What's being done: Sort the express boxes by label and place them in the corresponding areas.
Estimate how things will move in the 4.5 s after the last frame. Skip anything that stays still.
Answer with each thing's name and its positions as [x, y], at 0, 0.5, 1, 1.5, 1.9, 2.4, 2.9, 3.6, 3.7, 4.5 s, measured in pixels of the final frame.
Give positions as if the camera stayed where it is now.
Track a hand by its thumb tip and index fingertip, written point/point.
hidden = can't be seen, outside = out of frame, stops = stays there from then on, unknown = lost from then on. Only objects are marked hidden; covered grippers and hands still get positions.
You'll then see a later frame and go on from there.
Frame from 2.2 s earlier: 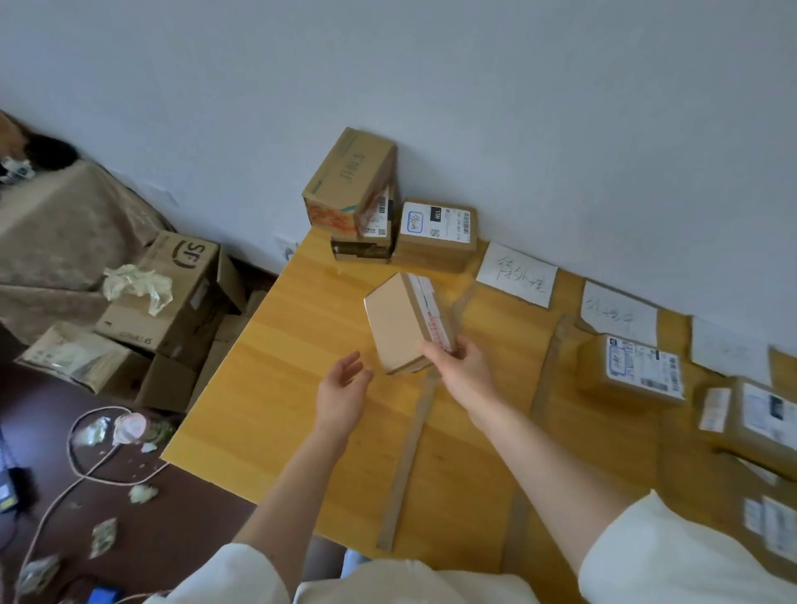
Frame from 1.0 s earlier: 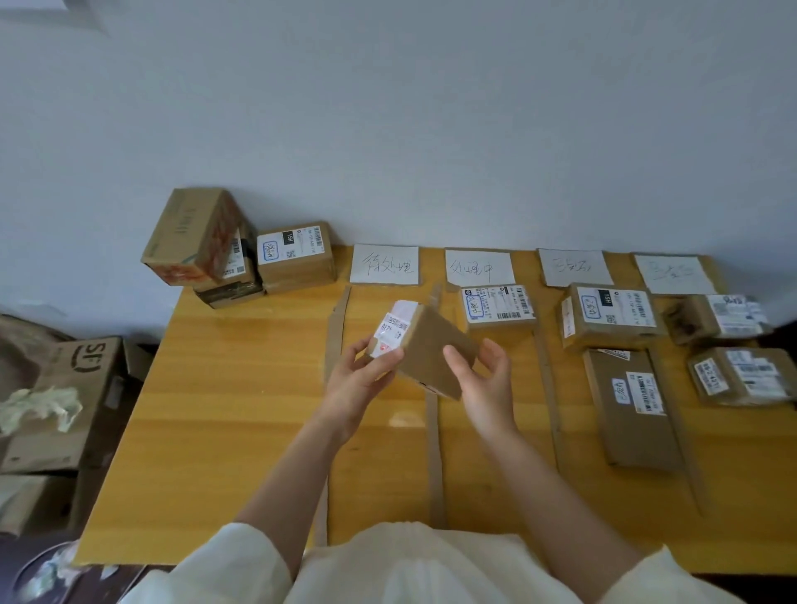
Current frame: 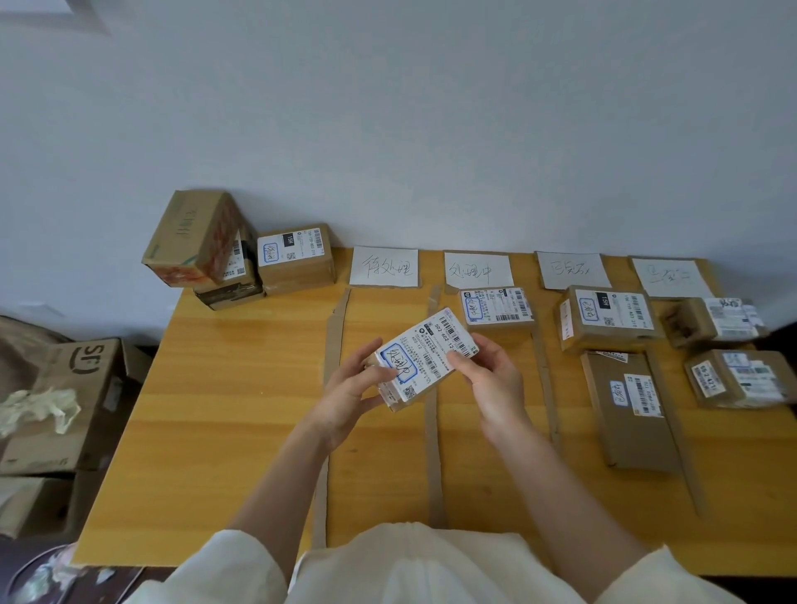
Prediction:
small cardboard box with white tape: [423, 357] [435, 355] [503, 380] [503, 370] stops
cardboard box with black TSH mark on its label: [296, 258] [296, 258] [296, 258] [296, 258] [296, 258] [296, 258] [293, 254] [300, 255] [301, 254] [308, 280]
left hand: [397, 377]/[389, 342] [415, 380]/[412, 368] [403, 405]/[391, 401] [406, 419]/[393, 414] [395, 417]/[386, 413] [304, 367]/[303, 363] [263, 347]/[253, 333] [273, 354]/[254, 329] [270, 348]/[253, 327] [269, 302]/[267, 300]
right hand: [448, 358]/[467, 338] [439, 367]/[440, 364] [496, 382]/[501, 394] [494, 391]/[494, 388] [445, 405]/[442, 407] [359, 337]/[358, 339] [292, 261]/[327, 239] [302, 261]/[317, 261] [305, 261]/[319, 257] [329, 268]/[331, 246]

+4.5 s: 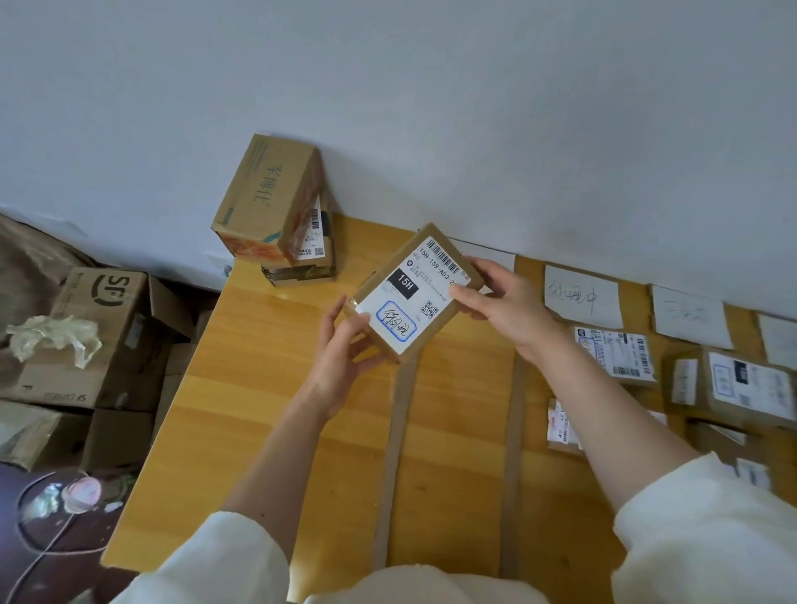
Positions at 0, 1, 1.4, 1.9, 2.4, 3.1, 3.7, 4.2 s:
cardboard box with black TSH mark on its label: [415, 291] [489, 344] [481, 325] stops
long cardboard box with red-printed tape: [268, 199] [268, 199] [268, 199] [268, 199] [268, 199] [277, 204] [325, 262] [399, 361]
left hand: [372, 318]/[355, 301] [380, 385]/[356, 365] [380, 386]/[358, 367] [376, 386]/[363, 372] [249, 279]/[229, 279] [234, 231]/[234, 236] [245, 298]/[269, 300] [307, 350]/[326, 343]
right hand: [452, 288]/[456, 258] [485, 343]/[493, 358] [471, 331]/[477, 345] [419, 380]/[417, 387] [316, 257]/[324, 270] [262, 223]/[293, 244] [337, 302]/[371, 279] [436, 432]/[467, 349]

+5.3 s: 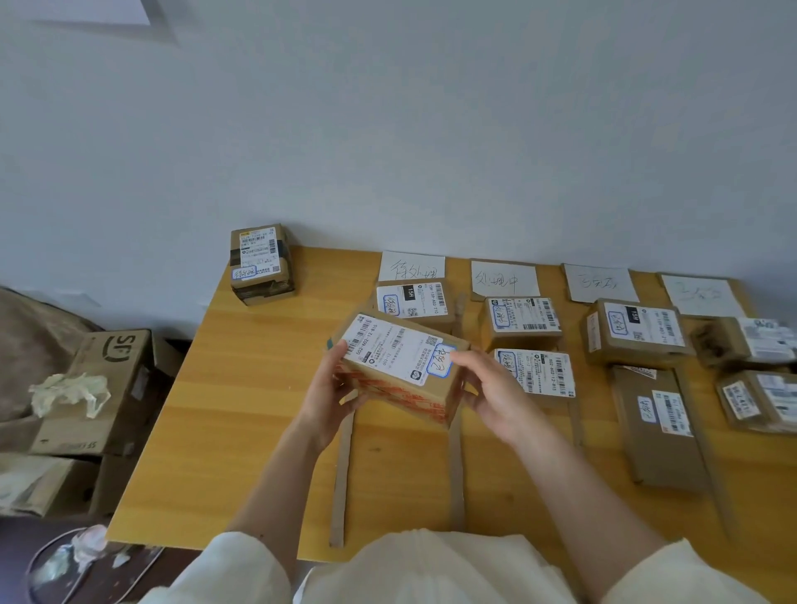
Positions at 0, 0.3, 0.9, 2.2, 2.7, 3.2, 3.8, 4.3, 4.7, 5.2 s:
long cardboard box with red-printed tape: [398, 364] [402, 368] [429, 390] [673, 422] stops
cardboard box with black tape: [260, 262] [260, 262] [260, 262] [260, 262] [260, 262] [260, 262] [260, 262] [260, 262] [256, 256] [245, 276]
left hand: [350, 344]/[362, 347] [352, 344]/[364, 350] [391, 351]/[393, 356] [562, 434]/[550, 432] [556, 449]/[540, 445] [464, 411]/[462, 409] [278, 352]/[278, 350] [235, 314]/[224, 308] [240, 301]/[224, 280] [212, 294]/[220, 295]
right hand: [447, 356]/[441, 351] [457, 355]/[448, 361] [460, 382]/[444, 393] [717, 435]/[699, 438] [732, 420]/[728, 422] [503, 393]/[499, 397] [307, 315]/[315, 312] [271, 270]/[298, 261] [266, 264]/[281, 262] [248, 270]/[280, 272]

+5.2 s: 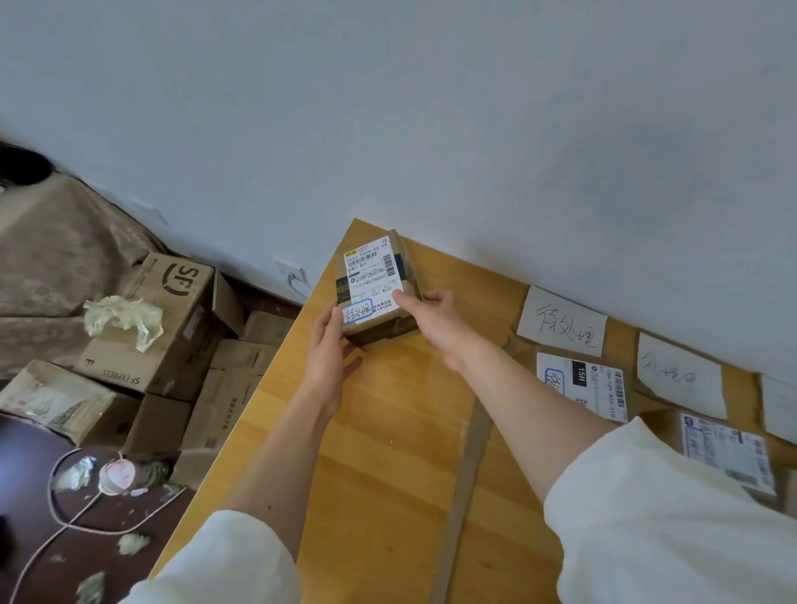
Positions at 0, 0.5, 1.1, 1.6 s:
cardboard box with black tape: [376, 288] [407, 356] [534, 480] [552, 504]
left hand: [338, 308]/[340, 303] [353, 374]/[384, 374] [434, 468]/[447, 465] [457, 503]/[455, 499]
right hand: [392, 290]/[420, 295] [413, 418]/[430, 376] [562, 560]/[559, 506] [577, 566]/[562, 532]

